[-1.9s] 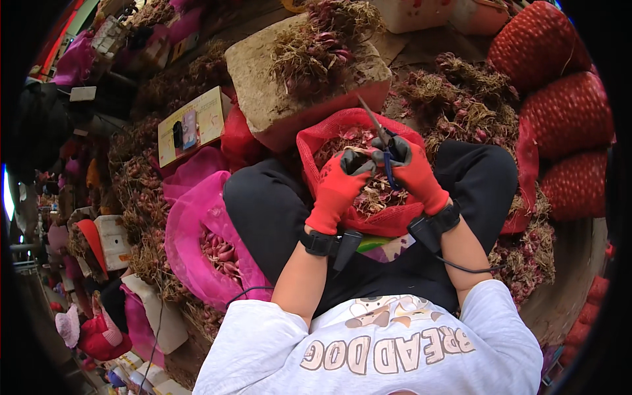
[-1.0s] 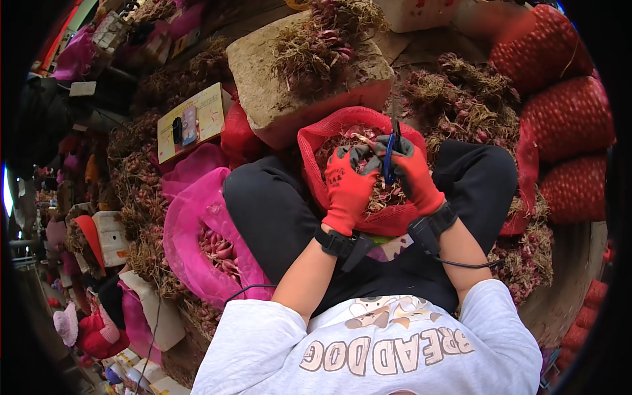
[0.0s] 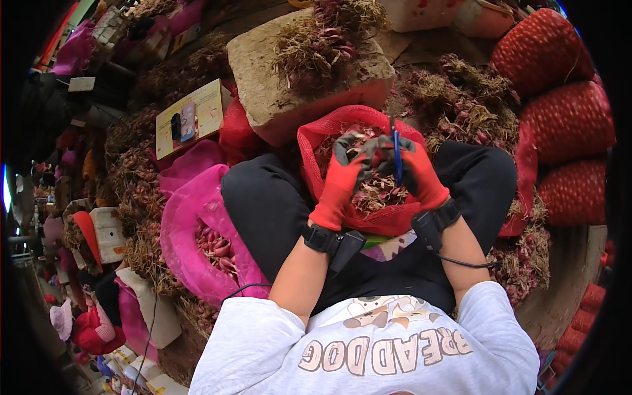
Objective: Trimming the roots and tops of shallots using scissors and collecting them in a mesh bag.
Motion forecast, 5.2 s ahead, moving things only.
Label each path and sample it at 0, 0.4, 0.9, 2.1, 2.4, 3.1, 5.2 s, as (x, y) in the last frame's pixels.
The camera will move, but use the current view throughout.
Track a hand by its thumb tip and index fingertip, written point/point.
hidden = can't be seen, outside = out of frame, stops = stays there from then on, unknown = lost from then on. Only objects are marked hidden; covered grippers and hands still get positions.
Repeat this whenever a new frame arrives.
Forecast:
blue-handled scissors: (395, 140) (385, 139) (408, 132) (380, 153) (386, 155) (391, 159) (322, 74)
pink mesh bag: (204, 239) (204, 239) (204, 239) (204, 239) (217, 270) (219, 269) (176, 206)
bunch of shallots with dry stalks: (313, 50) (313, 50) (313, 50) (313, 50) (313, 50) (313, 50) (282, 63)
left hand: (366, 151)/(360, 140) (356, 155)/(361, 142) (345, 149)/(357, 135) (206, 259)/(203, 256) (282, 307)/(273, 299) (181, 235)/(187, 220) (258, 64)/(252, 54)
right hand: (390, 146)/(380, 139) (376, 155)/(372, 143) (394, 144)/(390, 135) (395, 167)/(400, 154) (400, 169)/(404, 154) (402, 173)/(404, 158) (323, 80)/(316, 93)

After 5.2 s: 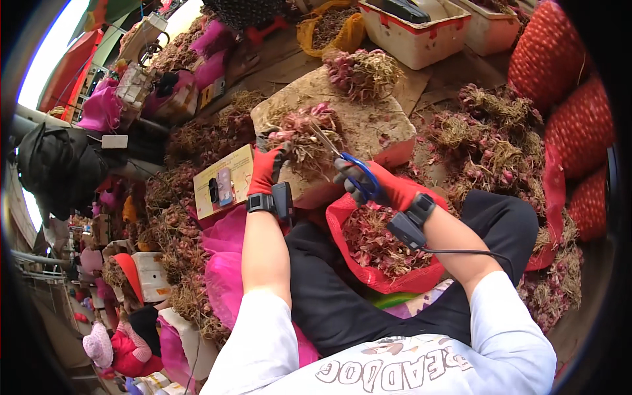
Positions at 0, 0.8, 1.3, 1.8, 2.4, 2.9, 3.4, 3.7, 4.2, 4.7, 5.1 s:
blue-handled scissors: (343, 158) (322, 165) (319, 174) (309, 163) (301, 167) (299, 170) (299, 169) (299, 166) (305, 181) (292, 178) (320, 172)
bunch of shallots with dry stalks: (306, 134) (308, 135) (308, 136) (310, 135) (306, 136) (303, 138) (301, 139) (300, 139) (293, 149) stops
purple shallot: (275, 137) (270, 139) (270, 142) (272, 140) (261, 147) (261, 150) (260, 151) (262, 153) (256, 168) (259, 166) (266, 149)
left hand: (283, 140)/(276, 129) (257, 133)/(267, 135) (257, 134)/(268, 136) (259, 134)/(270, 134) (247, 139)/(261, 139) (249, 139)/(262, 145) (247, 143)/(261, 147) (251, 144)/(262, 146) (247, 160)/(254, 160) (248, 159)/(255, 164) (254, 149)/(267, 141)
right hand: (343, 165)/(339, 176) (329, 164)/(326, 190) (323, 172)/(315, 196) (310, 163)/(303, 186) (302, 170)/(292, 192) (302, 175)/(295, 195) (298, 182)/(295, 191) (298, 174)/(302, 189) (304, 183)/(306, 206) (289, 179)/(296, 199) (324, 182)/(318, 185)

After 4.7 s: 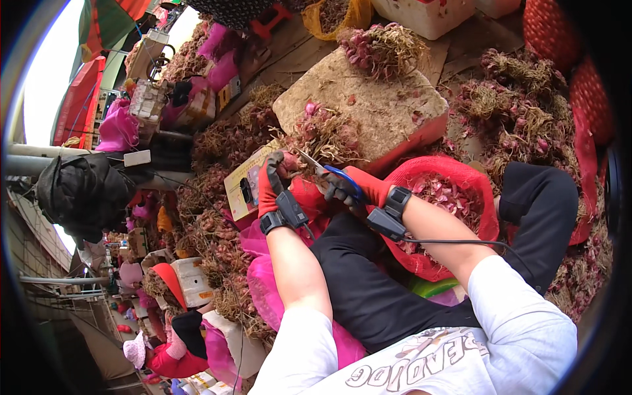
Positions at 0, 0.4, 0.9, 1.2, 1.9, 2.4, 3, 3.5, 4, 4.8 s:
blue-handled scissors: (325, 169) (353, 160) (439, 192) (452, 181) (455, 175) (478, 167) (463, 171) (449, 181) (462, 183) (446, 189)
purple shallot: (288, 161) (292, 144) (429, 212) (420, 206) (442, 204) (440, 207) (440, 204) (427, 195) (429, 197) (437, 198)
left hand: (275, 156)/(284, 159) (280, 146)/(292, 135) (431, 209)/(436, 208) (428, 216)/(424, 204) (431, 200)/(446, 198) (435, 219)/(436, 202) (441, 214)/(440, 203) (421, 194)/(428, 190) (430, 208)/(433, 200) (428, 197)/(433, 188)
right hand: (322, 171)/(332, 191) (359, 170)/(353, 173) (434, 215)/(432, 206) (439, 198)/(435, 184) (451, 184)/(445, 183) (463, 173)/(453, 174) (458, 170)/(453, 169) (452, 195)/(445, 192) (452, 192)/(446, 189) (448, 206)/(442, 191)

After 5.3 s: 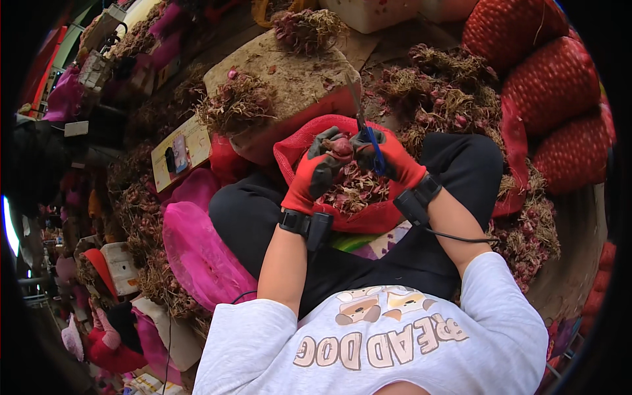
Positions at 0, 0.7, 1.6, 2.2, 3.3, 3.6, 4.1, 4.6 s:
blue-handled scissors: (364, 128) (380, 160) (366, 173) (360, 170) (379, 141) (370, 154) (375, 135) (384, 137)
purple shallot: (341, 148) (310, 146) (326, 150) (326, 151) (350, 155) (351, 163) (349, 152) (343, 154)
left hand: (337, 155)/(341, 135) (290, 131)/(304, 146) (316, 138)/(329, 137) (316, 141)/(329, 145) (341, 171)/(340, 150) (347, 180)/(346, 155) (340, 152)/(344, 144) (332, 151)/(341, 140)
right hand: (360, 144)/(354, 141) (372, 178)/(379, 167) (363, 185)/(376, 178) (356, 181)/(366, 167) (368, 151)/(363, 150) (359, 161)/(358, 153) (370, 149)/(358, 149) (373, 149)/(367, 146)

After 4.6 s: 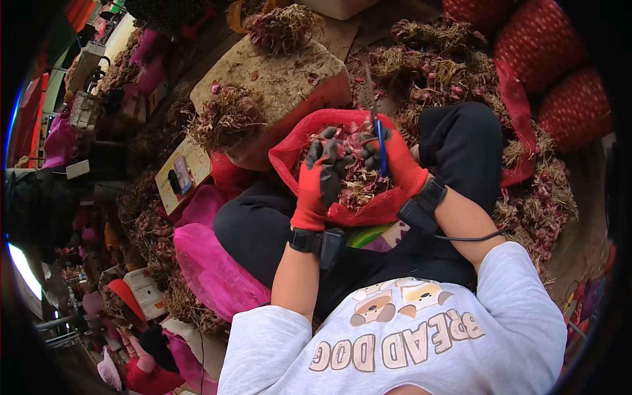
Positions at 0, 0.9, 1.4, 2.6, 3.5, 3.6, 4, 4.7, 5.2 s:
blue-handled scissors: (377, 124) (358, 130) (361, 128) (361, 144) (371, 135) (372, 128) (381, 117) (366, 156) (381, 119)
purple shallot: (338, 150) (343, 155) (337, 143) (307, 139) (323, 139) (344, 147) (351, 141) (351, 170) (350, 140)
left hand: (325, 149)/(334, 136) (341, 162)/(338, 144) (345, 157)/(330, 128) (324, 151)/(300, 126) (332, 158)/(316, 127) (347, 166)/(337, 135) (334, 166)/(335, 149) (348, 175)/(354, 175) (340, 156)/(335, 132)
right hand: (368, 139)/(362, 137) (350, 147)/(348, 142) (354, 143)/(351, 137) (369, 155)/(373, 142) (366, 150)/(367, 146) (362, 142)/(358, 146) (367, 135)/(359, 131) (364, 175)/(359, 162) (369, 138)/(357, 128)

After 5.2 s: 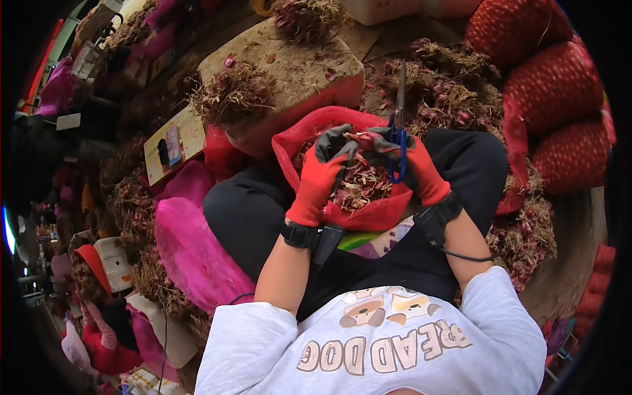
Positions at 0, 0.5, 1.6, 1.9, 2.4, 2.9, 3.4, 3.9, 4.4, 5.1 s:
blue-handled scissors: (398, 126) (386, 130) (381, 146) (394, 124) (397, 129) (377, 141) (387, 147) (400, 122) (401, 123) (392, 129)
purple shallot: (363, 141) (364, 143) (365, 144) (369, 149) (341, 142) (358, 163) (367, 178) (373, 138) (390, 172) (380, 165)
left hand: (349, 155)/(349, 130) (355, 158)/(356, 155) (356, 160)/(356, 154) (364, 158)/(362, 156) (349, 147)/(346, 131) (356, 173)/(355, 160) (356, 185)/(362, 184) (368, 159)/(361, 143) (384, 196)/(390, 180) (378, 175)/(374, 168)
right hand: (384, 143)/(372, 130) (371, 147)/(368, 134) (369, 148)/(371, 141) (388, 134)/(376, 131) (387, 137)/(378, 127) (368, 159)/(370, 152) (381, 164)/(376, 163) (392, 133)/(378, 132) (393, 128)/(383, 130) (378, 136)/(372, 132)

